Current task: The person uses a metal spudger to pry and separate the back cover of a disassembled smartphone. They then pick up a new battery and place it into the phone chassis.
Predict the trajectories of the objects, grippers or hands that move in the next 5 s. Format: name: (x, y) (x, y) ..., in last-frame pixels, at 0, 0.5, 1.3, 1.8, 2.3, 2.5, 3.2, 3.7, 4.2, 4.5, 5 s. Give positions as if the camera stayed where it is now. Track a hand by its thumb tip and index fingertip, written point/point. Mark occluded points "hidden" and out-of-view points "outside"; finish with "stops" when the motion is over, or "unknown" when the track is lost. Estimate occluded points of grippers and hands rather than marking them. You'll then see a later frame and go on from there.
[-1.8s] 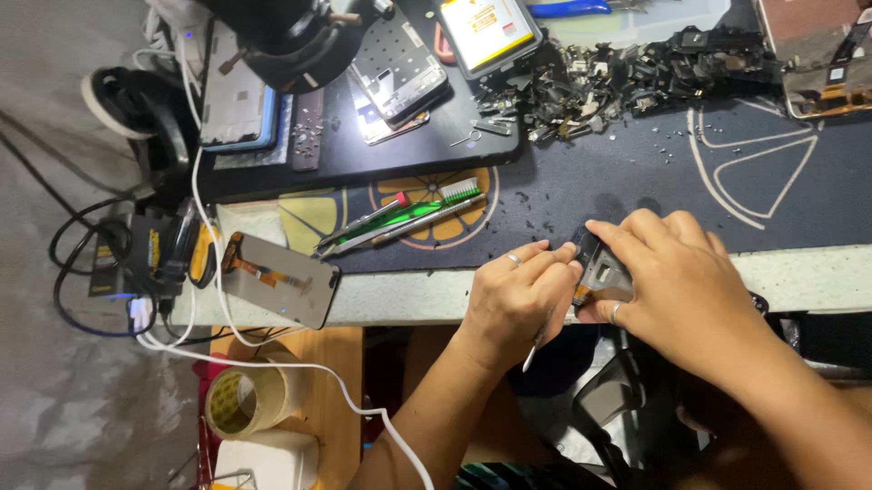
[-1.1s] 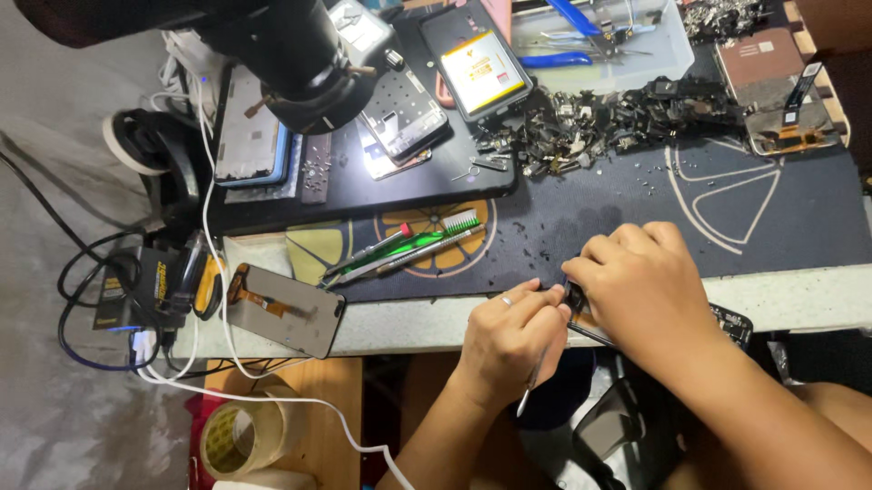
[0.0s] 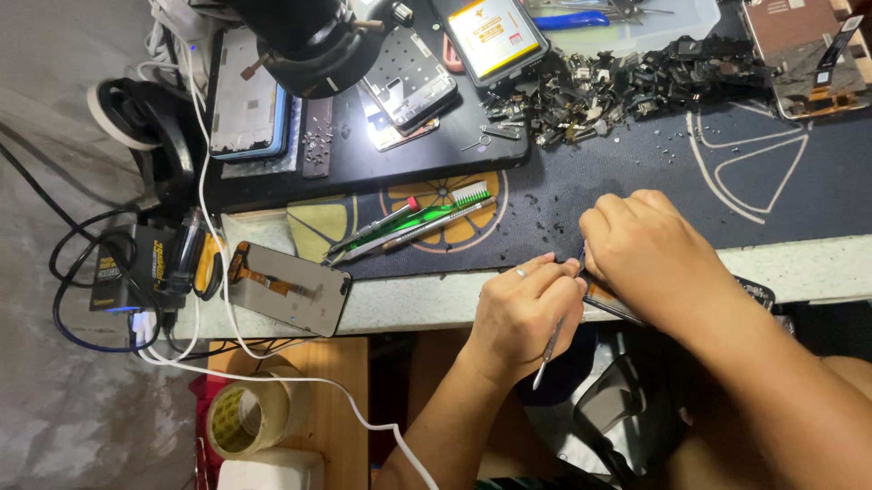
thin metal spudger: (550, 346) (550, 344) (551, 343) (556, 351) (566, 347) (567, 347) (550, 327) (542, 332) (552, 331) (549, 335) (558, 330)
right hand: (593, 249)/(602, 242) (616, 191)/(618, 196) (587, 239)/(600, 219) (608, 329)/(604, 231) (603, 331)/(598, 236) (604, 330)/(597, 234) (599, 331)/(598, 236) (597, 331)/(598, 236) (604, 330)/(596, 238) (600, 326)/(597, 236) (607, 328)/(595, 239)

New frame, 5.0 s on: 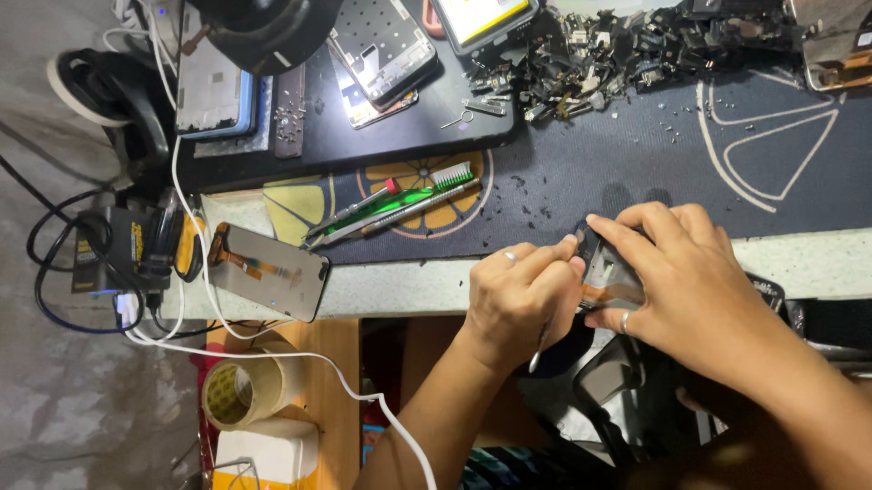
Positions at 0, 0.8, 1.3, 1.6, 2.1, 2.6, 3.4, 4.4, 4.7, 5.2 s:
right hand: (605, 322)/(597, 225) (599, 318)/(598, 222) (602, 319)/(596, 223) (606, 313)/(595, 222) (600, 322)/(594, 222) (604, 318)/(592, 226) (597, 320)/(591, 227) (595, 325)/(591, 227) (594, 321)/(599, 223) (605, 243)/(595, 227)

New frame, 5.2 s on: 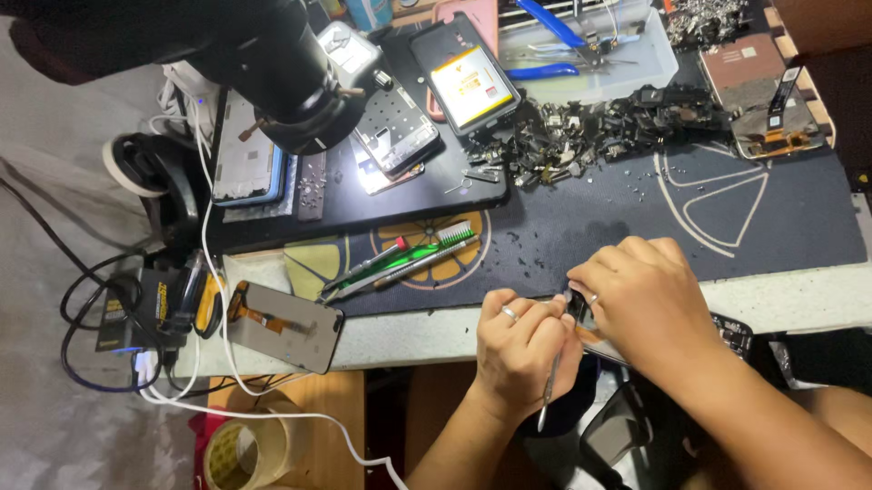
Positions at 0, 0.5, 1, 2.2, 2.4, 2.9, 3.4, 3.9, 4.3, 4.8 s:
thin metal spudger: (550, 382) (549, 387) (549, 389) (552, 374) (547, 363) (556, 370) (547, 367) (553, 363) (558, 371) (538, 357)
left hand: (568, 317)/(557, 332) (570, 325)/(556, 336) (571, 325)/(559, 336) (572, 316)/(564, 319) (573, 317)/(567, 314) (574, 308)/(566, 320) (572, 313)/(566, 319) (572, 307)/(565, 315) (574, 309)/(564, 324) (566, 307)/(560, 313)
right hand: (587, 292)/(577, 279) (575, 291)/(579, 285) (590, 251)/(595, 241) (599, 363)/(599, 266) (600, 362)/(598, 272) (602, 368)/(592, 276) (601, 364)/(596, 275) stops

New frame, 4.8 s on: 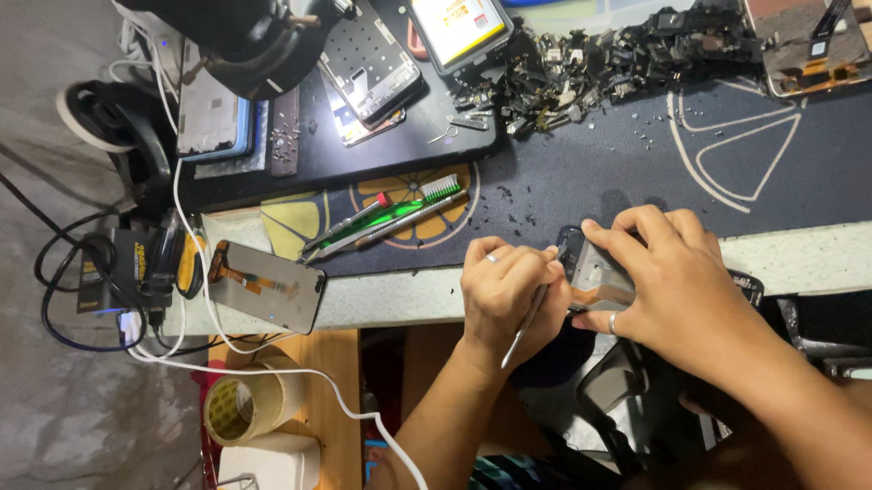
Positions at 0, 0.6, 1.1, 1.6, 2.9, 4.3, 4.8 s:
thin metal spudger: (526, 323) (534, 317) (526, 322) (536, 331) (542, 345) stops
left hand: (558, 269)/(551, 276) (563, 267)/(555, 271) (559, 271)/(553, 275) (564, 267)/(556, 278) (564, 278)/(552, 295) stops
right hand: (590, 325)/(594, 232) (593, 326)/(590, 233) (589, 325)/(591, 231) (594, 330)/(585, 227) (568, 240)/(572, 232) (586, 177)/(598, 186) (545, 208)/(555, 197)

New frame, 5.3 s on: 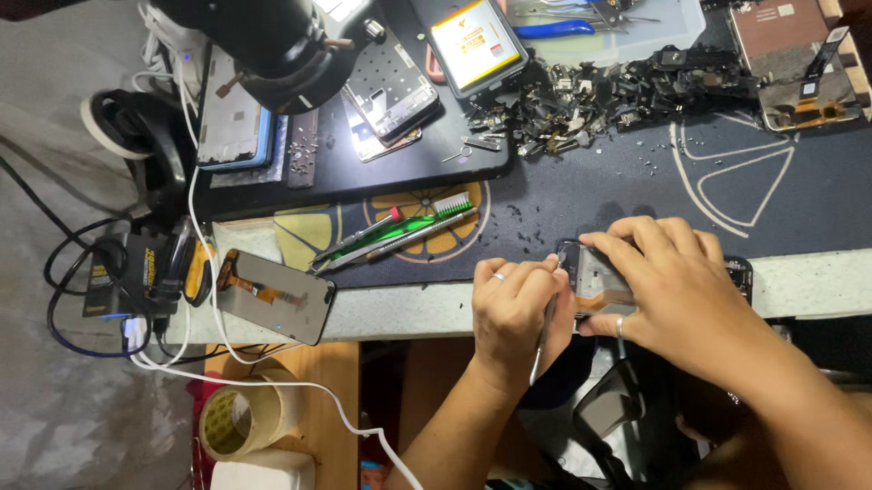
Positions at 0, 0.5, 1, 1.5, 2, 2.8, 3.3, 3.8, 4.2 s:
thin metal spudger: (544, 339) (542, 330) (537, 335) (537, 333) (546, 338) (542, 332) (513, 316) (527, 328) (518, 316)
left hand: (567, 284)/(561, 285) (568, 271)/(559, 286) (564, 281)/(557, 289) (563, 275)/(559, 285) (570, 275)/(563, 285) (569, 271)/(562, 283) (557, 264)/(551, 265) (559, 276)/(550, 285) (558, 267)/(547, 278)

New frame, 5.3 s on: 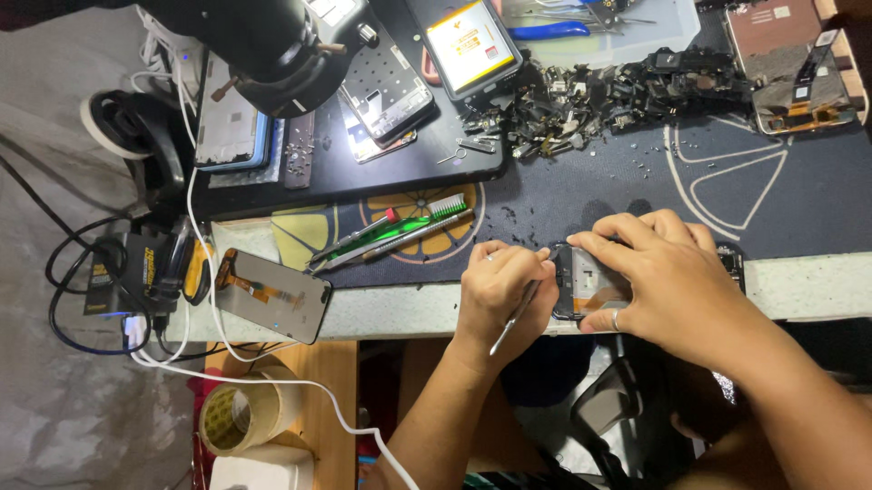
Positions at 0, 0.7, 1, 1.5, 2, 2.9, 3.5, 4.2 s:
thin metal spudger: (514, 317) (516, 324) (516, 319) (524, 333) (529, 334) (527, 333) (530, 333) (506, 338)
left hand: (551, 268)/(541, 274) (552, 271)/(547, 274) (553, 265)/(542, 278) (553, 275)/(546, 281) (554, 275)/(546, 279) (551, 279)/(547, 278) (555, 283)/(549, 285) (538, 289)/(532, 291)
right hand: (577, 331)/(573, 239) (580, 331)/(573, 242) (577, 333)/(571, 243) (563, 264)/(556, 229) (566, 249)/(557, 242) (560, 221)/(568, 212) (530, 241)/(521, 215) (607, 333)/(574, 245)

